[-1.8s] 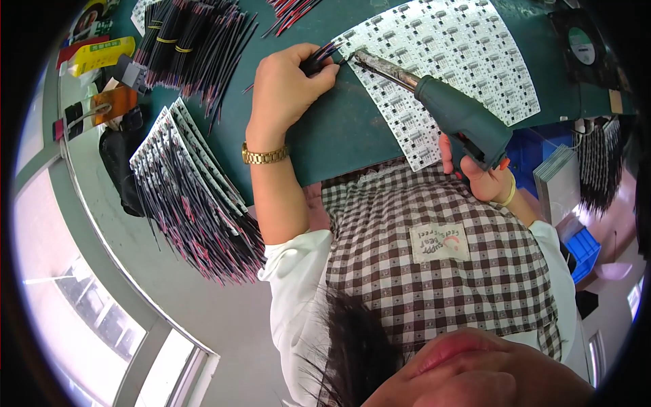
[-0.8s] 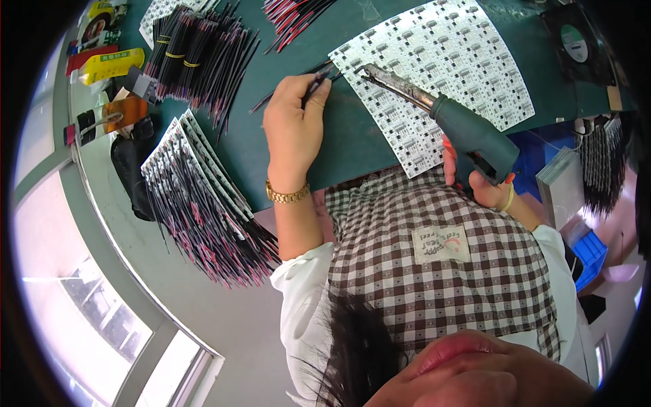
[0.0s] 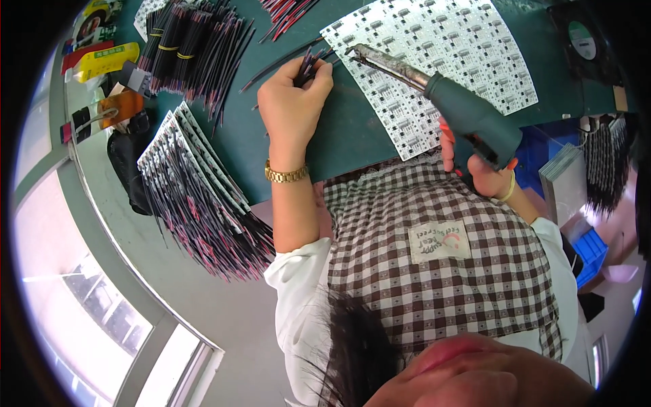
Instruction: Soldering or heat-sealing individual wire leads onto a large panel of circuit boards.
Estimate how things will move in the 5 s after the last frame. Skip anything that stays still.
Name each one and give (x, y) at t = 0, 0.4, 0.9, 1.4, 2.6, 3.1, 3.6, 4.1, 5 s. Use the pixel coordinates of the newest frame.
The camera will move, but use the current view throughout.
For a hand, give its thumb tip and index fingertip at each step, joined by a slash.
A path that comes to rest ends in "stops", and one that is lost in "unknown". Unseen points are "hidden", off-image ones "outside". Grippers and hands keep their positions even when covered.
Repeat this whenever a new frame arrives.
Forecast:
green soldering gun: (458, 106) (445, 107) (445, 117) (434, 114) (457, 112) (448, 110) (455, 114) (501, 125) (453, 132)
bunch of black wires with purple tips: (306, 70) (314, 68) (312, 72) (313, 70) (314, 65) (317, 52) (315, 60) (240, 83) (335, 90)
left hand: (327, 67)/(320, 72) (331, 70)/(321, 73) (328, 76)/(318, 76) (330, 73)/(324, 72) (334, 74)/(325, 76) (338, 67)/(330, 67) (333, 72)/(326, 70) (251, 75)/(251, 68) (348, 89)/(339, 88)
right hand: (475, 159)/(440, 120) (461, 163)/(435, 126) (447, 177)/(429, 133) (441, 168)/(431, 139) (454, 165)/(436, 144) (456, 161)/(439, 137) (463, 167)/(437, 131) (484, 168)/(472, 120) (448, 164)/(442, 150)

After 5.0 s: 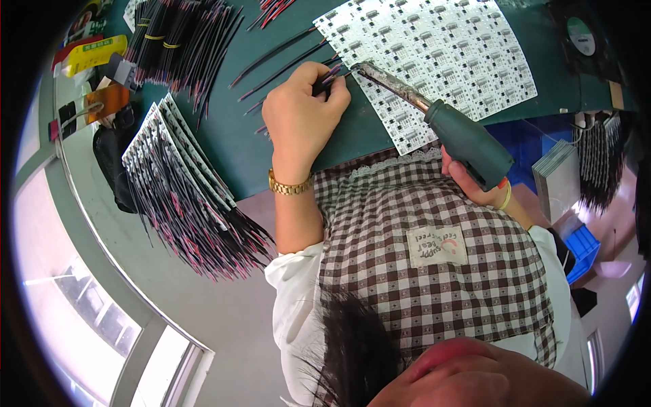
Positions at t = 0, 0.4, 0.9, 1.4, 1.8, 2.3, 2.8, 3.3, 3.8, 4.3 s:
green soldering gun: (454, 130) (465, 134) (467, 135) (454, 141) (477, 148) (487, 157) (468, 149) (471, 150) (481, 157) (471, 153)
bunch of black wires with purple tips: (324, 82) (323, 85) (322, 76) (316, 88) (324, 95) (338, 114) (344, 109) (344, 110) (342, 101) (346, 102)
left hand: (339, 81)/(329, 80) (338, 83)/(328, 83) (338, 86)/(326, 87) (330, 93)/(319, 92) (341, 104)/(332, 93) (350, 106)/(339, 106) (354, 105)/(345, 106) (354, 105)/(343, 105) (356, 103)/(346, 103) (360, 104)/(350, 103)
right hand: (448, 166)/(442, 150) (451, 173)/(442, 145) (466, 179)/(449, 148) (450, 190)/(441, 162) (472, 188)/(455, 154) (477, 191)/(467, 171) (457, 192)/(451, 180) (457, 190)/(451, 179) (478, 203)/(461, 178) (470, 198)/(459, 167)

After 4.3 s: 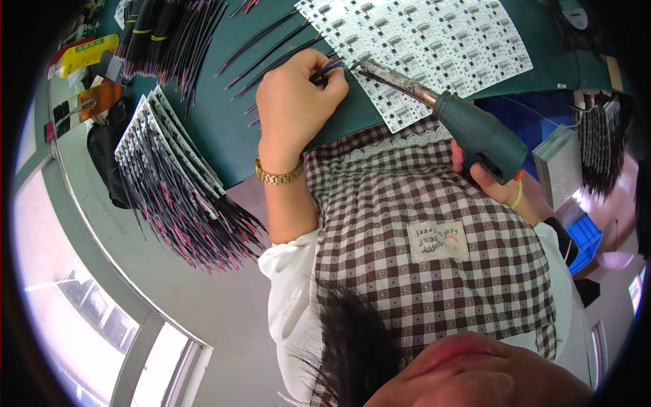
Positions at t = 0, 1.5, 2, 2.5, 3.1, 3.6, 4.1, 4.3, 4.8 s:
green soldering gun: (465, 123) (481, 99) (459, 97) (459, 106) (467, 101) (458, 101) (505, 92) (505, 105) (476, 123)
bunch of black wires with purple tips: (322, 72) (305, 56) (302, 55) (302, 58) (301, 45) (305, 48) (313, 54) (270, 58) (334, 73)
white circuit board panel: (415, 39) (398, 3) (401, 10) stops
left hand: (338, 74)/(328, 74) (320, 48)/(314, 45) (316, 47)/(311, 48) (313, 50)/(307, 50) (324, 48)/(312, 52) (325, 52)/(315, 55) (332, 57)/(321, 54) (291, 41)/(286, 36) (345, 67)/(339, 61)
right hand: (466, 172)/(453, 141) (478, 152)/(449, 104) (454, 140)/(440, 119) (440, 149)/(429, 125) (463, 149)/(444, 110) (451, 149)/(438, 136) (499, 143)/(473, 95) (496, 156)/(472, 104) (462, 162)/(455, 154)

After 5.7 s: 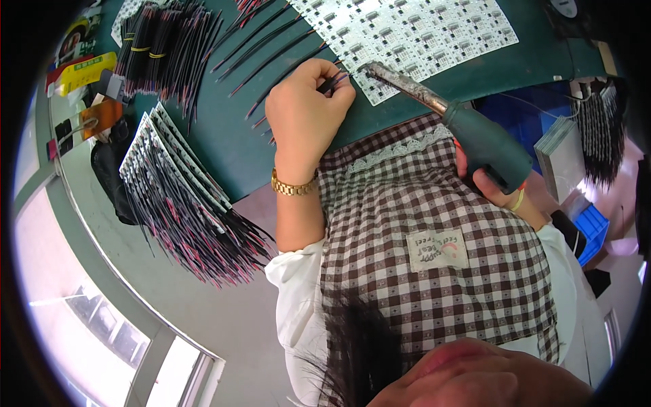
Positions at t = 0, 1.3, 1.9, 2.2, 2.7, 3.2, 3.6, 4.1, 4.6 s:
green soldering gun: (474, 133) (487, 134) (481, 143) (484, 139) (485, 146) (477, 145) (487, 147) (475, 147) (489, 143)
bunch of black wires with purple tips: (330, 84) (318, 108) (336, 102) (339, 100) (342, 103) (343, 102) (342, 102) (336, 107) (344, 108)
left hand: (340, 83)/(332, 79) (335, 95)/(326, 93) (349, 99)/(342, 94) (345, 102)/(343, 94) (351, 102)/(349, 97) (350, 104)/(349, 99) (351, 104)/(346, 94) (347, 108)/(345, 98) (355, 107)/(356, 98)
right hand: (463, 173)/(459, 167) (477, 174)/(467, 160) (481, 189)/(459, 143) (474, 176)/(464, 152) (482, 190)/(463, 151) (468, 180)/(461, 167) (478, 186)/(465, 155) (468, 183)/(460, 170) (480, 179)/(470, 155)

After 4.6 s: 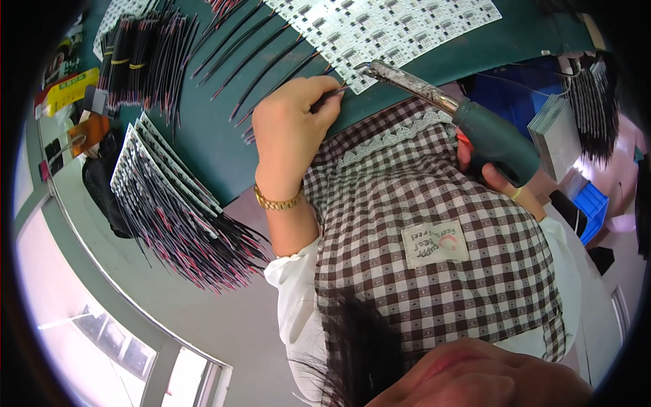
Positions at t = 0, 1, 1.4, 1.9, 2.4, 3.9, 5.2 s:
green soldering gun: (484, 130) (468, 136) (494, 123) (474, 116) (464, 122) outside hidden
bunch of black wires with purple tips: (323, 100) (342, 110) (341, 107) (335, 106) (339, 106) (211, 118) hidden
left hand: (336, 98)/(336, 88) (334, 104)/(341, 87) (335, 103)/(343, 88) (336, 94)/(335, 79) (335, 95)/(332, 77) (203, 109)/(188, 72) unknown
right hand: (476, 169)/(464, 144) (461, 170)/(455, 156) (487, 169)/(464, 113) (469, 161)/(453, 135) (458, 164)/(448, 158) (527, 23)/outside unknown

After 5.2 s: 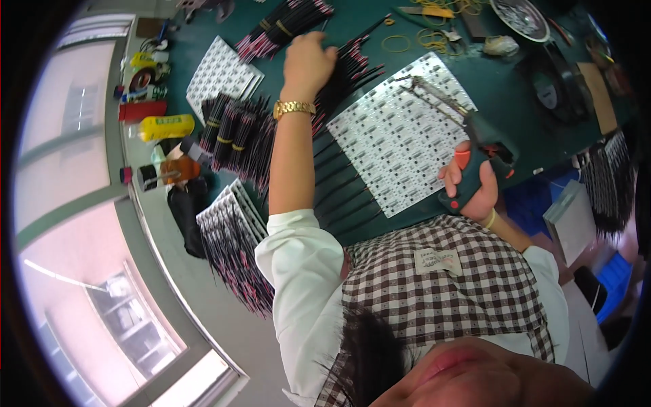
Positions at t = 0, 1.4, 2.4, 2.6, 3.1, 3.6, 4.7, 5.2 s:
green soldering gun: (480, 132) (493, 128) (461, 129) (435, 115) (403, 125) (406, 135) (404, 130) (408, 129)
bunch of black wires with red and white tips: hidden (372, 16) (327, 144) (333, 137) (332, 126) (333, 129) stops
left hand: (333, 49)/(315, 35) (378, 2)/(366, 1) (318, 140)/(324, 131) (327, 134)/(331, 124) (328, 122)/(331, 112) (327, 124)/(331, 115) stops
right hand: (492, 161)/(460, 145) (498, 154)/(470, 141) (466, 157)/(442, 143) (434, 151)/(420, 134) (399, 152)/(391, 133) (402, 160)/(399, 155) (399, 162)/(394, 145) (402, 160)/(394, 141)

